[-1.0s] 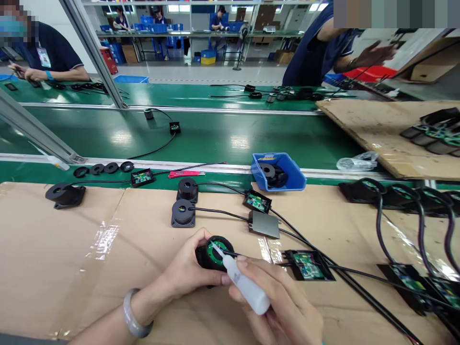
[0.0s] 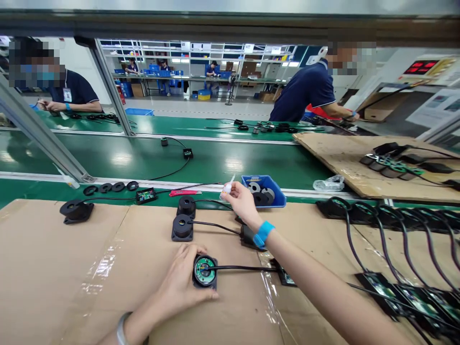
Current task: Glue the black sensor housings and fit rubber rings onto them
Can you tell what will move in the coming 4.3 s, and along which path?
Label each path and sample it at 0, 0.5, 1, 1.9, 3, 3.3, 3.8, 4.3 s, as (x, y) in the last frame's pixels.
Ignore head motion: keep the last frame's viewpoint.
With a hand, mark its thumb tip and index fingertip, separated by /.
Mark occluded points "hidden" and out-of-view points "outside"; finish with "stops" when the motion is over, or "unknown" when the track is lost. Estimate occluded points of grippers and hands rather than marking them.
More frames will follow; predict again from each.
white glue bottle: (228, 188) (218, 189) stops
black rubber ring: hidden hidden (259, 199) (201, 262) (207, 265) (206, 265) (207, 270) (207, 268)
left hand: (215, 294)/(208, 258) (209, 294)/(209, 254) (201, 268)/(204, 252) (201, 273)/(205, 261) (207, 278)/(216, 277) (208, 275)/(216, 275) (208, 283)/(209, 286) (201, 289)/(211, 285)
right hand: (219, 188)/(222, 187) (214, 189)/(217, 184) (259, 193)/(264, 195) (234, 272)/(230, 271) (237, 272)/(230, 273) (238, 272)/(230, 273) (220, 293)/(209, 294) unknown

